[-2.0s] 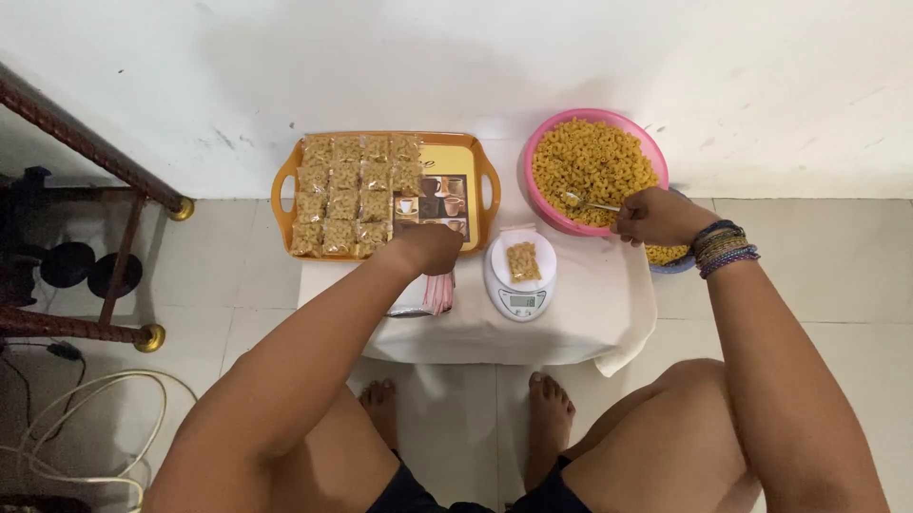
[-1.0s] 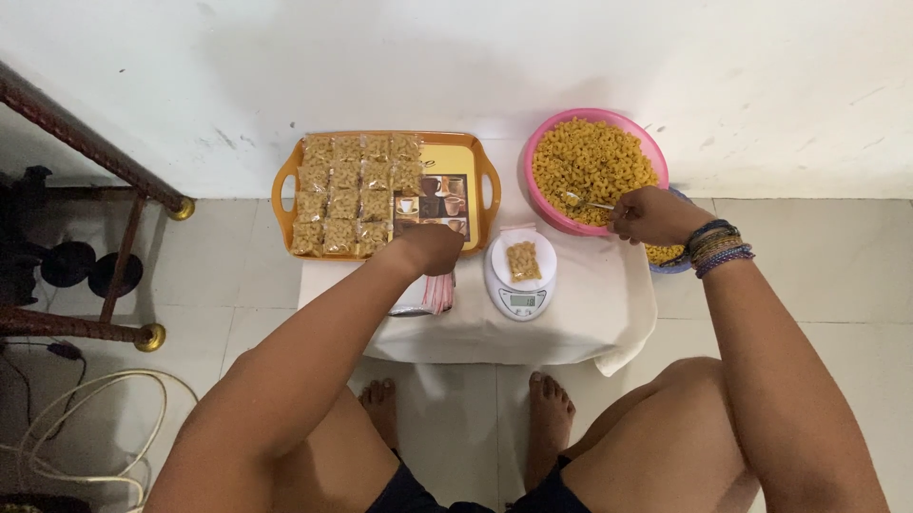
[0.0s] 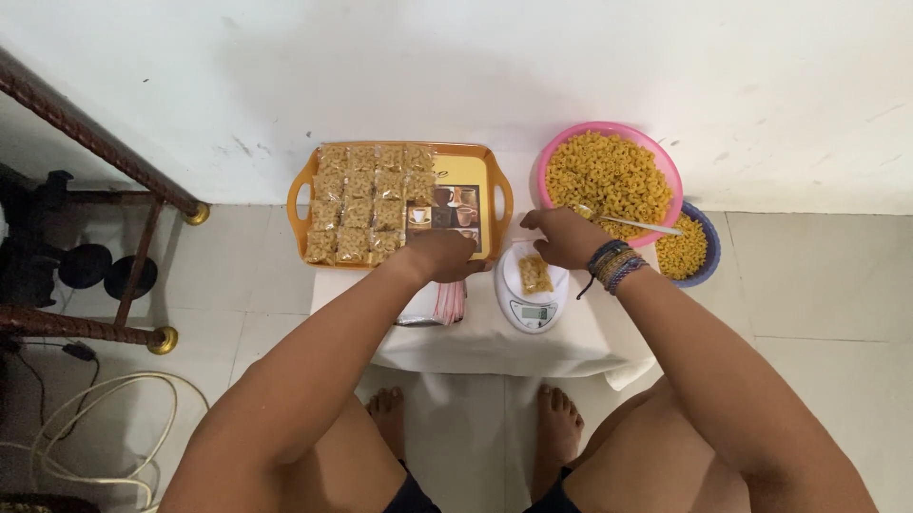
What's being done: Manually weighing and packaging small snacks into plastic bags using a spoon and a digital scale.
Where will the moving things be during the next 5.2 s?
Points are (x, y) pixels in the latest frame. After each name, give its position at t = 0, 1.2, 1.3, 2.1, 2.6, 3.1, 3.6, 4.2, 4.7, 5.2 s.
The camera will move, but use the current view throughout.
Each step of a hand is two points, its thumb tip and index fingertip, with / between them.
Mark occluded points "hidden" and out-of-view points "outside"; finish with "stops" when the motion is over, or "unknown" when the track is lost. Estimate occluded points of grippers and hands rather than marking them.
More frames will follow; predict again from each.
metal spoon: (628, 222) (628, 222) (627, 222) (620, 220) (626, 218) (631, 219) (627, 206) (617, 214) (617, 197) (569, 205)
small clear zip bag of snacks: (534, 271) (513, 219) stops
left hand: (486, 265)/(465, 259) (533, 234)/(527, 225) (533, 236)/(526, 222) (529, 231)/(529, 216) (526, 231)/(525, 210) (527, 234)/(526, 207) (528, 234)/(526, 205) (525, 236)/(522, 205) (528, 237)/(524, 204) (529, 235)/(529, 221)
right hand: (538, 244)/(525, 224) (526, 196)/(544, 206) (553, 189)/(569, 194) (639, 226)/(630, 222) (637, 226)/(634, 220) (647, 215)/(647, 213) (643, 207)/(651, 207) (628, 213)/(637, 212) (637, 194)/(644, 197) (587, 202)/(596, 200)

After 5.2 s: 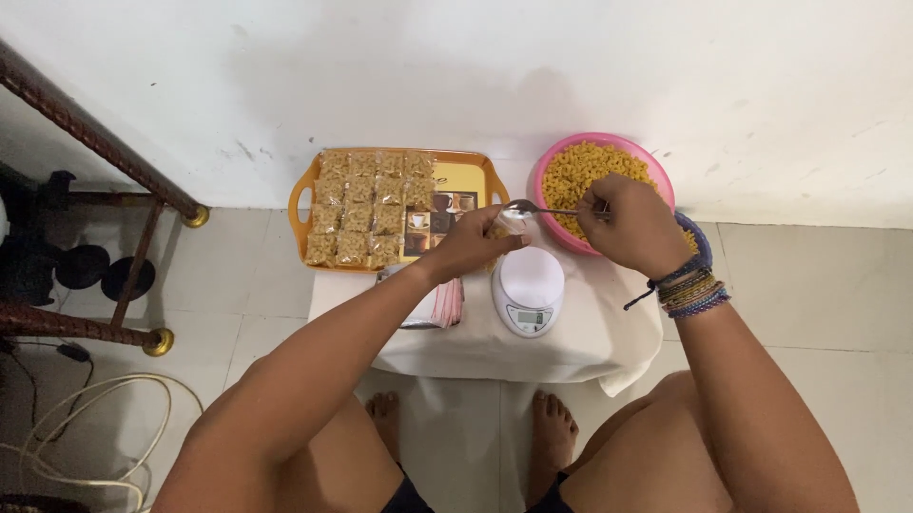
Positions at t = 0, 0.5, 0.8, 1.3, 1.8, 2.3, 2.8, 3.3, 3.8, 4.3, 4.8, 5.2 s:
metal spoon: (565, 212) (616, 219) (617, 235) hidden hidden hidden hidden (627, 233) stops
small clear zip bag of snacks: (508, 225) (512, 222) (521, 220) (533, 232) (530, 238) (528, 226) (531, 227) (525, 236) (525, 241) (523, 245) (521, 250) (518, 250)
left hand: (526, 241)/(526, 228) (517, 242)/(518, 227) (525, 238)/(526, 223) (536, 244)/(542, 237) (532, 228)/(542, 229) (530, 240)/(539, 226) (528, 253)/(538, 227) (533, 234)/(542, 228) (529, 234)/(541, 228) (532, 233)/(537, 238) (529, 236)/(537, 243) (526, 235)/(532, 244)
right hand: (582, 210)/(591, 208) (631, 222)/(632, 218) (634, 230)/(633, 228) (548, 225)/(555, 222) (546, 225)/(551, 220) (551, 215)/(555, 210) (553, 217)/(557, 211) (548, 225)/(555, 223) (549, 221)/(553, 221) (549, 223)/(555, 221) (539, 220)/(542, 226) (528, 223)/(531, 223)

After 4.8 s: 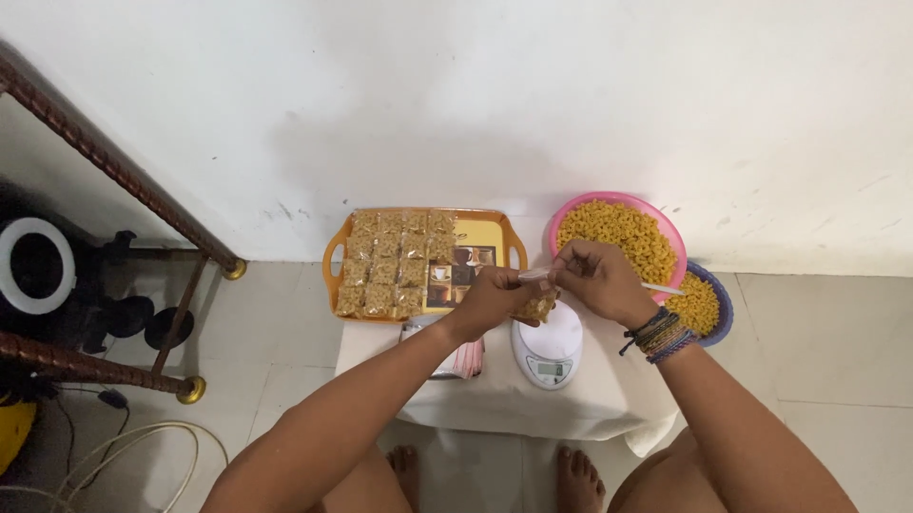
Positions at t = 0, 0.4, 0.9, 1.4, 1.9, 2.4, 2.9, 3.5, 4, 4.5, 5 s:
small clear zip bag of snacks: (536, 299) (533, 301) (532, 306) (536, 287) (535, 288) (529, 274) (521, 266) (511, 246) (469, 272) (453, 272) (450, 270)
left hand: (544, 286)/(552, 293) (541, 285)/(547, 294) (537, 291)/(547, 297) (543, 307)/(550, 295) (544, 302)/(548, 261) (528, 277)/(538, 266) (521, 264)/(525, 262) (483, 236)/(486, 230) (449, 347)/(444, 331) (450, 365)/(448, 340) (453, 373)/(444, 342)
right hand: (553, 271)/(556, 277) (542, 274)/(545, 274) (529, 283)/(531, 280) (536, 276)/(536, 263) (546, 275)/(543, 278) (538, 260)/(534, 272) (533, 266)/(529, 256) (523, 245)/(520, 238) (476, 267)/(488, 260) (460, 271)/(473, 264) (472, 262)/(489, 254)

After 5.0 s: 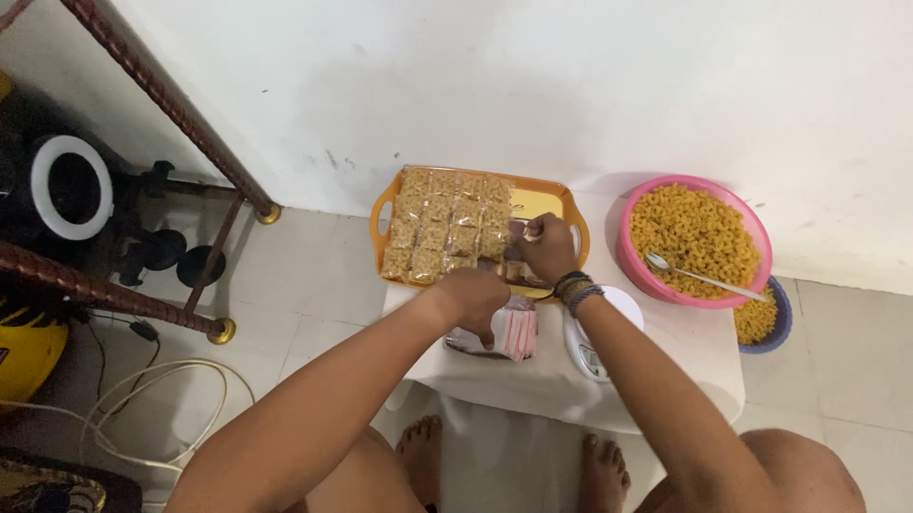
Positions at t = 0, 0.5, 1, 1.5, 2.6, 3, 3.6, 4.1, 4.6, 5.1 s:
small clear zip bag: hidden (486, 322) (498, 296) (548, 265) (594, 239) (595, 238) (586, 243) (588, 242) (588, 246) (585, 252)
left hand: (485, 349)/(479, 316) (474, 315)/(474, 314) (489, 302)/(480, 299) (529, 269)/(515, 264) (589, 238)/(591, 245) (591, 235)/(584, 244) (589, 247)/(586, 230) (583, 241)/(588, 226) (585, 250)/(586, 230) (582, 250)/(577, 248)
right hand: (514, 235)/(533, 229) (588, 251)/(596, 230) (591, 276)/(595, 267) (577, 265)/(584, 284) (593, 254)/(608, 253) (592, 249)/(608, 249) (593, 256)/(603, 235) (585, 257)/(595, 233) (600, 249)/(600, 242) (597, 259)/(589, 256)

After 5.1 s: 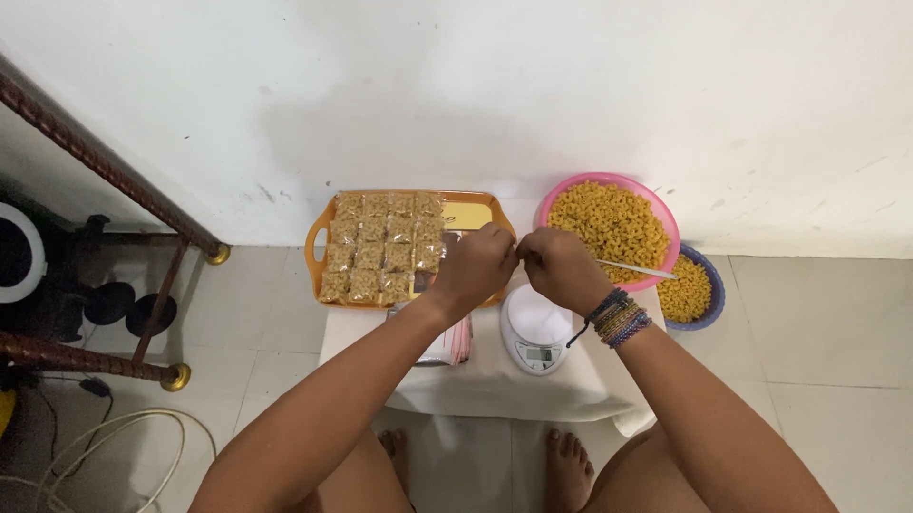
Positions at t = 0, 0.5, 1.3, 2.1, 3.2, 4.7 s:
metal spoon: (622, 265) (622, 265) (622, 265) (622, 265) (643, 225) (576, 238)
left hand: (513, 249)/(509, 248) (511, 248)/(509, 242) (531, 265)/(523, 219) (527, 254)/(517, 217) (526, 272)/(521, 235) (527, 273)/(518, 238)
right hand: (529, 256)/(521, 254) (529, 270)/(526, 265) (527, 265)/(519, 232) (533, 275)/(528, 222) (669, 234)/(670, 230) (597, 237)/(612, 233)

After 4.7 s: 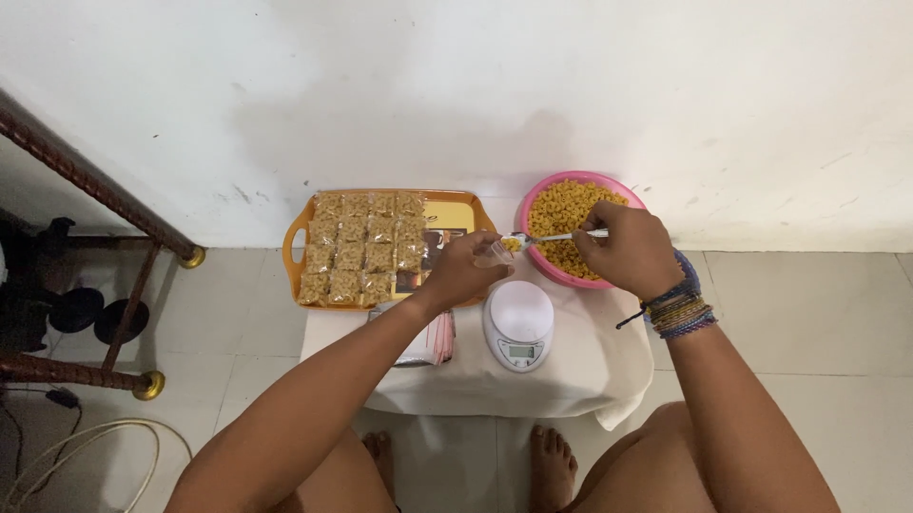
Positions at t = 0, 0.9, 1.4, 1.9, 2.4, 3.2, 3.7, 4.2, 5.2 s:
metal spoon: (556, 237) (561, 223) (599, 252) (602, 246) (576, 233) (617, 228) (597, 256) (603, 245) (602, 218)
right hand: (577, 236)/(592, 231) (587, 225)/(599, 223) (618, 251)/(616, 248) (622, 242)/(638, 251) (601, 232)/(618, 234) (640, 233)/(645, 230) (619, 249)/(626, 252) (625, 241)/(639, 251) (626, 219)/(635, 218)

